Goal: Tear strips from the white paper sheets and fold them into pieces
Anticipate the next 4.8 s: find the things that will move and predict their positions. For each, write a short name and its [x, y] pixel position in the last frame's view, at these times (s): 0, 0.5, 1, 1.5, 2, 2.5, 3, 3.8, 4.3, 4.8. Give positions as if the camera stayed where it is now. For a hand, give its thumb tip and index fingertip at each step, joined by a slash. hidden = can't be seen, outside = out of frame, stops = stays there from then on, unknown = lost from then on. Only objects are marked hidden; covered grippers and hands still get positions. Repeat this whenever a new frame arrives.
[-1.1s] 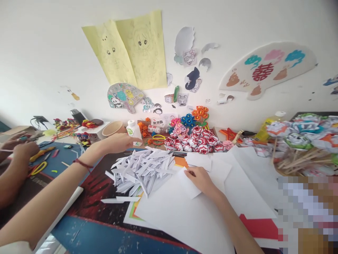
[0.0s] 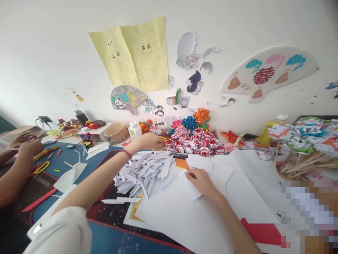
small white paper rectangle: [189, 185] [191, 186] [190, 185] [188, 177] [184, 179] [182, 176] [188, 169] [187, 173] [188, 176] [187, 176]
left hand: [161, 146]/[159, 143] [144, 132]/[145, 132] [160, 177]/[161, 175] [183, 167]/[179, 162] [180, 168]/[181, 171] [178, 166]/[178, 164] [184, 174]/[189, 166] [190, 173]/[189, 175] [189, 172]/[190, 175] [190, 173]/[188, 177]
right hand: [187, 172]/[192, 181] [188, 173]/[192, 182] [187, 174]/[190, 181] [188, 168]/[192, 174] [185, 170]/[192, 178] [183, 172]/[185, 178] [189, 166]/[184, 171] [189, 169]/[190, 169] [190, 167]/[190, 169] [190, 168]/[191, 173]

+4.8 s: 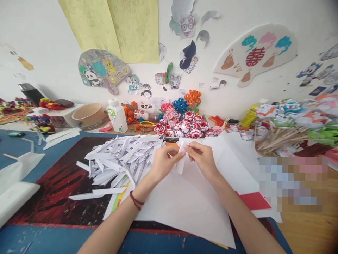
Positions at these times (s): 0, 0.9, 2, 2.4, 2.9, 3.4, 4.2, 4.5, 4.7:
small white paper rectangle: [182, 156] [180, 160] [191, 155] [195, 151] [189, 147] [179, 155] [183, 158] [179, 160] [181, 161]
left hand: [185, 152]/[182, 157] [179, 147]/[179, 148] [188, 153]/[187, 162] [189, 156]/[185, 166] [183, 152]/[185, 162] [173, 146]/[174, 149] [179, 151]/[183, 146] [177, 143]/[178, 147] [179, 147]/[179, 149]
right hand: [186, 146]/[187, 152] [182, 151]/[184, 156] [195, 141]/[198, 147] [201, 138]/[203, 144] [189, 144]/[183, 140] [180, 154]/[175, 155] [178, 154]/[179, 158] [179, 156]/[178, 159] [179, 157]/[179, 160]

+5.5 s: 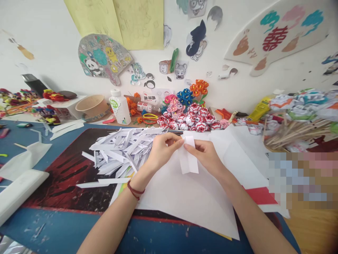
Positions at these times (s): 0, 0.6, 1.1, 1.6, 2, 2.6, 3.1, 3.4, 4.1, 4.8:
small white paper rectangle: [189, 155] [188, 157] [189, 157] [190, 157] [189, 158] [194, 157] [201, 155] [188, 146] [189, 134] [188, 130]
left hand: [184, 140]/[183, 143] [183, 140]/[185, 141] [184, 144]/[183, 147] [184, 142]/[184, 145] [182, 141]/[184, 143] [183, 143]/[183, 147] [185, 142]/[185, 146] [179, 137]/[178, 138] [184, 147]/[188, 135] [183, 142]/[180, 128]
right hand: [186, 146]/[184, 149] [184, 151]/[181, 151] [185, 150]/[183, 152] [185, 148]/[183, 151] [186, 148]/[183, 152] [188, 146]/[189, 150] [194, 144]/[194, 145] [192, 144]/[189, 137] [192, 141]/[194, 146] [192, 141]/[191, 144]

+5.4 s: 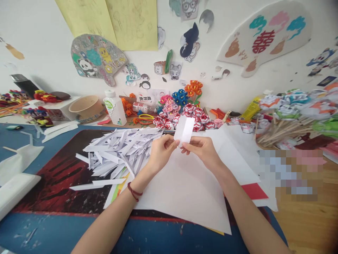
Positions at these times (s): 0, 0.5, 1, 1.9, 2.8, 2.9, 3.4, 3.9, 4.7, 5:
small white paper rectangle: [184, 131] [188, 135] [190, 134] [192, 135] [183, 153] [184, 152] stops
left hand: [179, 140]/[177, 146] [179, 141]/[177, 151] [183, 143]/[180, 152] [183, 146]/[182, 152] [175, 144]/[174, 144] [176, 146]/[179, 141] [180, 140]/[181, 140] [181, 142]/[179, 145] stops
right hand: [184, 144]/[180, 144] [183, 145]/[181, 146] [185, 143]/[183, 144] [187, 138]/[186, 141] [179, 148]/[184, 155] [180, 146]/[184, 154] [182, 146]/[182, 152] [181, 150]/[182, 155] [181, 147]/[186, 156] [181, 148]/[188, 157]

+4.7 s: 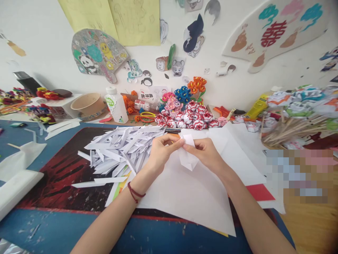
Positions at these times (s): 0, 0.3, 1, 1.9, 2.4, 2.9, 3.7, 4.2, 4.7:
small white paper rectangle: [189, 152] [190, 152] [189, 154] [190, 157] [192, 152] [189, 149] [185, 130] [182, 132] [184, 127]
left hand: [185, 140]/[182, 143] [183, 139]/[182, 142] [181, 139]/[180, 142] [181, 142]/[181, 147] [182, 142]/[182, 147] [181, 141]/[179, 143] [185, 145]/[183, 141] [181, 146]/[184, 149] [184, 139]/[180, 141]
right hand: [184, 145]/[189, 155] [184, 147]/[191, 156] [183, 149]/[192, 157] [184, 145]/[188, 151] [188, 141]/[187, 141] [183, 146]/[188, 152] [191, 135]/[190, 143] [190, 138]/[190, 145] [190, 138]/[188, 142]

